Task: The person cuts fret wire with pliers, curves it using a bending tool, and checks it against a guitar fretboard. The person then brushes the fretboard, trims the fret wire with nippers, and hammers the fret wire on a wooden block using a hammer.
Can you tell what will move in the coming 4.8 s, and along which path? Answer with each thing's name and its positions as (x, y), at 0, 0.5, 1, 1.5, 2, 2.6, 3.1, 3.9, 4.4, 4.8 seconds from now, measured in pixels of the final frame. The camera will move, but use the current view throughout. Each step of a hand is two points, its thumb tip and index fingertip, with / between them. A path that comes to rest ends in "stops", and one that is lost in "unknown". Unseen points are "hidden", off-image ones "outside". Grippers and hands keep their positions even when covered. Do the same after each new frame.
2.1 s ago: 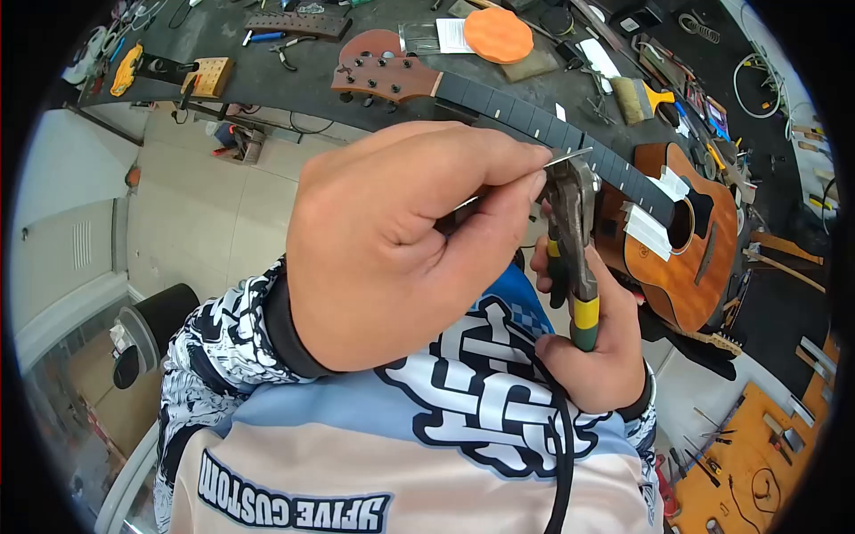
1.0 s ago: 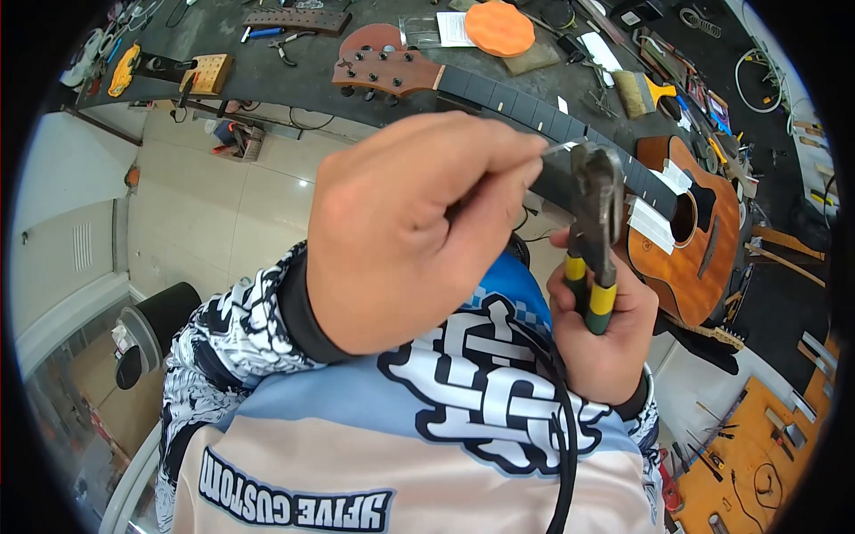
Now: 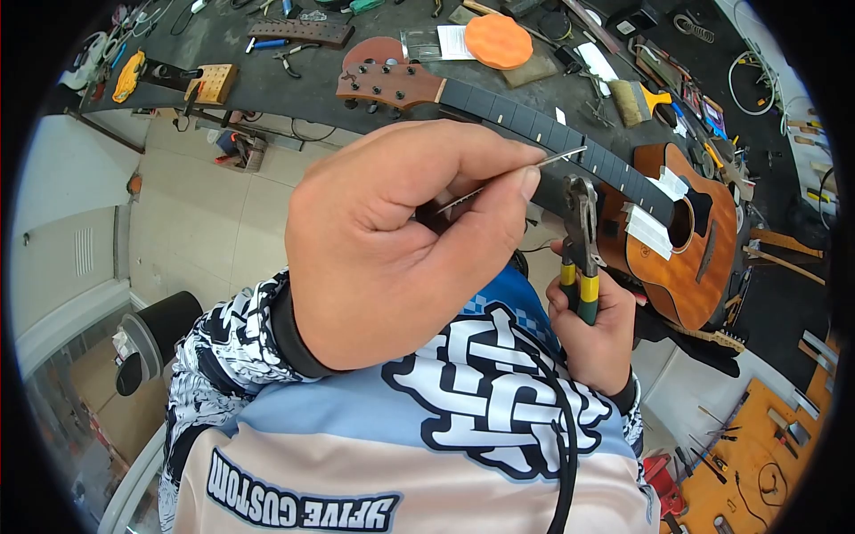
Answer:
short silver fret wire: (545, 162) (537, 162) (526, 153) (483, 122) (451, 100) (582, 165) (614, 187) (599, 161) stops
cutting pliers with green and yellow handles: (581, 251) (586, 251) (578, 247) (551, 231) (540, 211) (708, 252) (688, 221) (657, 195) (652, 194) (646, 196)
left hand: (506, 186)/(522, 153) (513, 188)/(521, 156) (492, 176)/(505, 157) (440, 143)/(460, 133) (422, 105)/(442, 118) (609, 235)/(624, 236) (602, 131)/(599, 127) (605, 142)/(602, 145) stops
right hand: (559, 304)/(551, 247) (559, 302)/(555, 246) (553, 310)/(553, 243) (532, 302)/(531, 235) (508, 291)/(519, 224) (628, 263)/(639, 249) (611, 216)/(628, 216) (589, 183)/(605, 190) stops

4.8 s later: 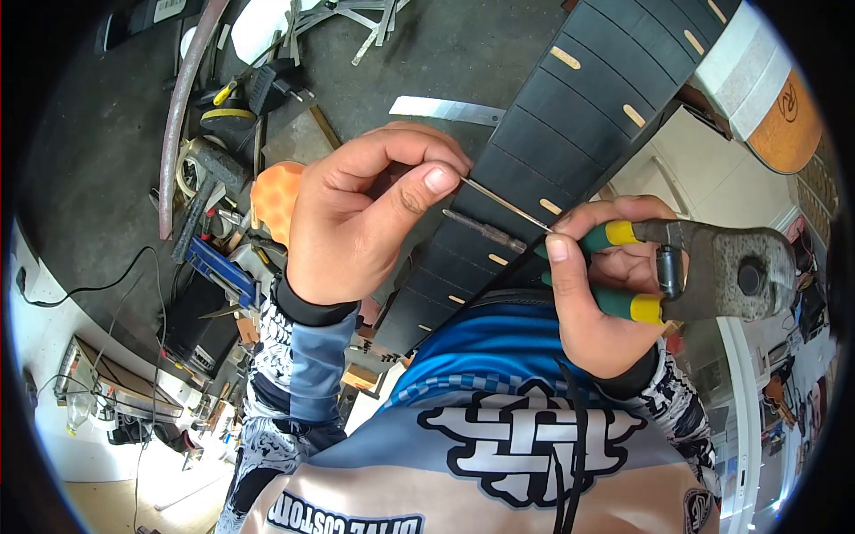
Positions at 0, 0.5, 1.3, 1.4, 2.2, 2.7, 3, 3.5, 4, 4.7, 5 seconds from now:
short silver fret wire: (506, 204) (507, 205) (505, 203) (505, 203) (464, 231) (334, 466) (365, 465) (351, 424) (324, 397) stops
cutting pliers with green and yellow handles: (675, 270) (669, 268) (664, 268) (662, 266) (668, 404) (529, 335) (493, 336) (398, 460) hidden hidden hidden
left hand: (452, 176)/(458, 163) (453, 178)/(458, 169) (459, 185)/(455, 176) (457, 181)/(457, 172) (380, 233)/(379, 219) (320, 464)/(321, 461) (364, 472)/(366, 467) (359, 431)/(359, 429) (332, 403)/(333, 402) stops
right hand: (555, 241)/(604, 194) (553, 251)/(603, 211) (548, 256)/(595, 224) (552, 256)/(600, 221) (584, 276)/(636, 231) (556, 261)/(590, 217) (523, 269)/(579, 229) (416, 409)/(389, 400) (338, 408)/(319, 402) (324, 386)/(310, 378) (321, 379)/(328, 373)

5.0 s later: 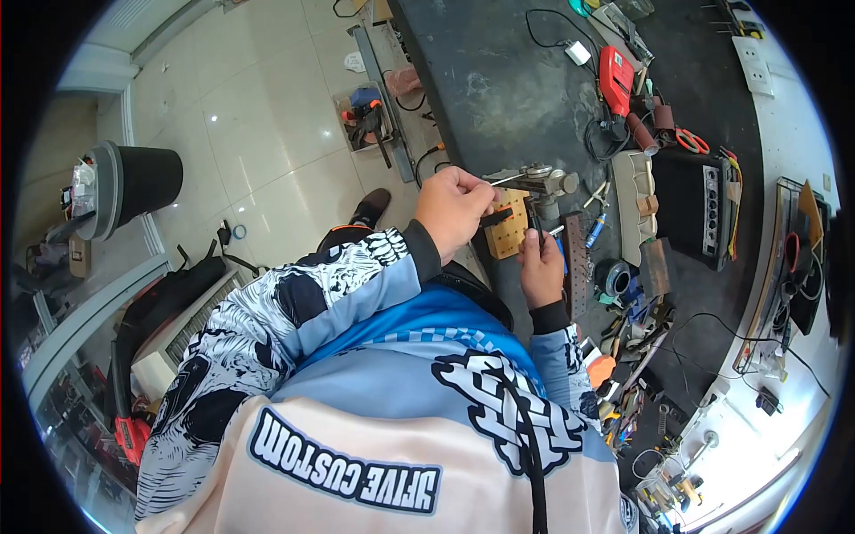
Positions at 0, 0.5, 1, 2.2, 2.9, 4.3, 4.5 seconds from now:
short silver fret wire: (506, 179) (515, 178) (510, 178) (530, 171) (550, 167) stops
fret bender crank with black handle: (533, 218) (565, 219) (562, 221) (589, 234) (568, 229) (517, 231) (538, 233)
left hand: (486, 187)/(483, 187) (496, 189)/(493, 191) (495, 189)/(490, 190) (512, 176)/(508, 179) (488, 135)/(486, 137) (467, 144)/(466, 146) (478, 140)/(476, 142)
right hand: (531, 231)/(522, 239) (559, 227)/(553, 227) (562, 226)/(554, 223) (582, 260)/(581, 247) (567, 248)/(557, 250) (511, 248)/(509, 251) (530, 253)/(522, 255)

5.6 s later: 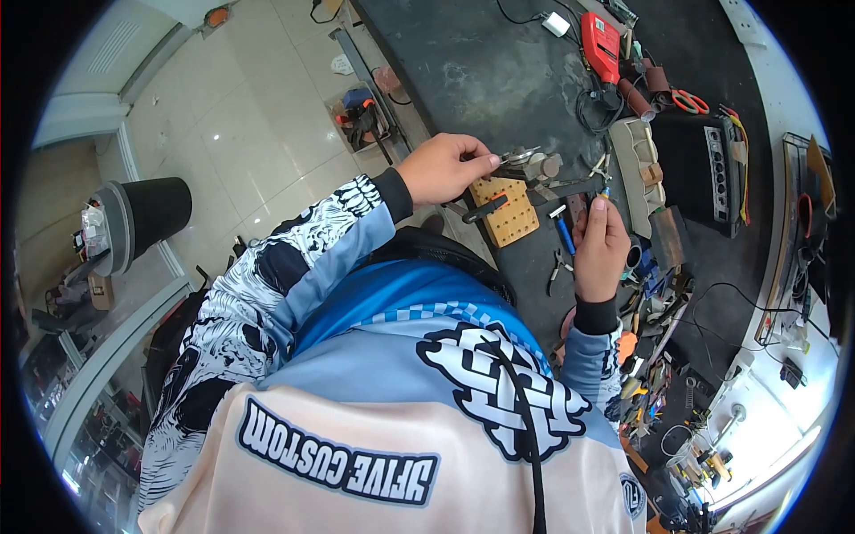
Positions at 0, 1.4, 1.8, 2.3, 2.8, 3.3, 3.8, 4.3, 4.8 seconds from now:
fret bender crank with black handle: (590, 191) (590, 201) (588, 186) (571, 171) (547, 160) (559, 172) (566, 178) (542, 177) (496, 179)
left hand: (496, 162)/(490, 170) (501, 163)/(493, 165) (500, 164)/(490, 168) (498, 165)/(491, 171) (501, 170)/(497, 140) (537, 199)/(535, 145) (541, 201)/(533, 145) (527, 185)/(526, 143) (501, 191)/(502, 174)
right hand: (597, 201)/(581, 199) (581, 197)/(593, 192) (580, 184)/(587, 177) (559, 200)/(586, 158) (534, 183)/(545, 154) (543, 183)/(544, 153) (553, 189)/(557, 153) (542, 178)/(561, 166) (498, 167)/(525, 167)

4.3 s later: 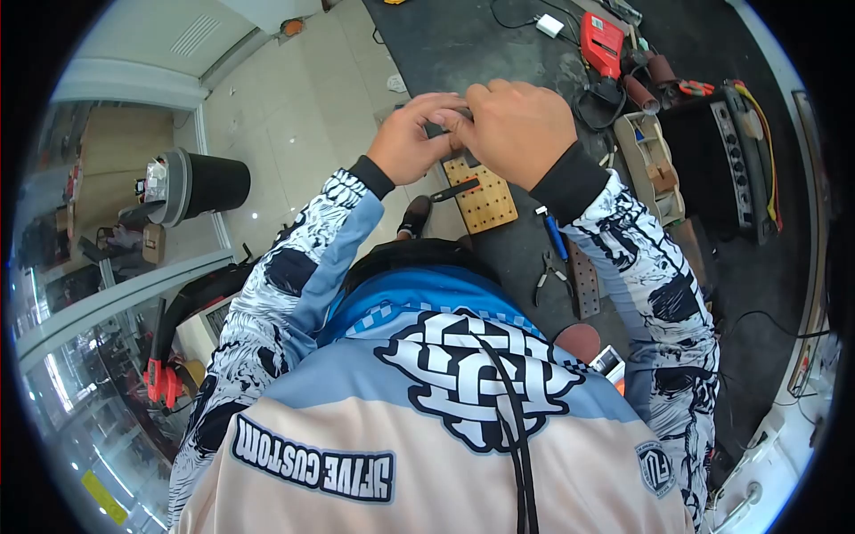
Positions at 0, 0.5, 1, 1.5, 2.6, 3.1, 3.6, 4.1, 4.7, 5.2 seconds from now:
short silver fret wire: hidden hidden hidden hidden (435, 176) (445, 192) (446, 196) (440, 175) (444, 168) (447, 162)
fret bender crank with black handle: (457, 120) (433, 128) (448, 170) (432, 160) (537, 205) (531, 201) (520, 214) (504, 193) (451, 213) (490, 191)
left hand: (466, 142)/(465, 105) (430, 142)/(427, 124) (448, 186)/(450, 153) (429, 175)/(427, 144) (417, 182)/(416, 186) (424, 198)/(420, 209) (434, 197)/(429, 213) (428, 187)/(433, 196) (411, 193)/(416, 202) (418, 186)/(424, 195)
right hand: (450, 116)/(485, 114) (419, 116)/(438, 111) (439, 165)/(445, 155) (417, 147)/(431, 146) (527, 221)/(537, 185) (520, 216)/(529, 204) (521, 206)/(527, 198) (508, 207)/(522, 183) (458, 225)/(464, 210) (504, 205)/(517, 189)

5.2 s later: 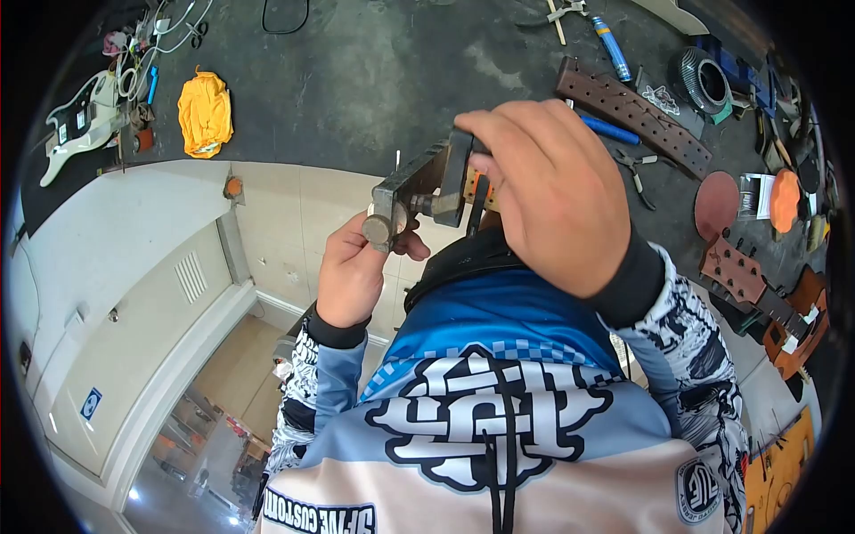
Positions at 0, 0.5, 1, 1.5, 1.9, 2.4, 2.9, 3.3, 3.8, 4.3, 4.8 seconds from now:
short silver fret wire: (397, 163) (400, 150) (400, 163) (392, 228) (387, 272) (386, 309) (632, 452) (732, 431) (747, 408) (780, 358) (789, 338)
fret bender crank with black handle: (458, 160) (446, 216) (464, 151) (469, 165) (458, 236) (490, 219) (490, 219) (490, 219) (490, 219) hidden hidden
left hand: (392, 224)/(411, 222) (354, 158)/(373, 141) (384, 156)/(402, 146) (377, 244)/(387, 192) (383, 273)/(384, 238) (392, 338)/(390, 319) (599, 479)/(607, 460) (727, 445)/(725, 434) (752, 412)/(752, 406) (801, 351)/(800, 343) (800, 333)/(796, 327)
right hand: (491, 167)/(480, 129) (483, 259)/(460, 216) (492, 135)/(480, 113) (495, 165)/(485, 141) (465, 273)/(472, 252) (534, 281)/(545, 221) (646, 466)/(660, 442) (742, 436)/(744, 430) (743, 420)/(743, 414) (774, 374)/(772, 369) (783, 352)/(782, 350)

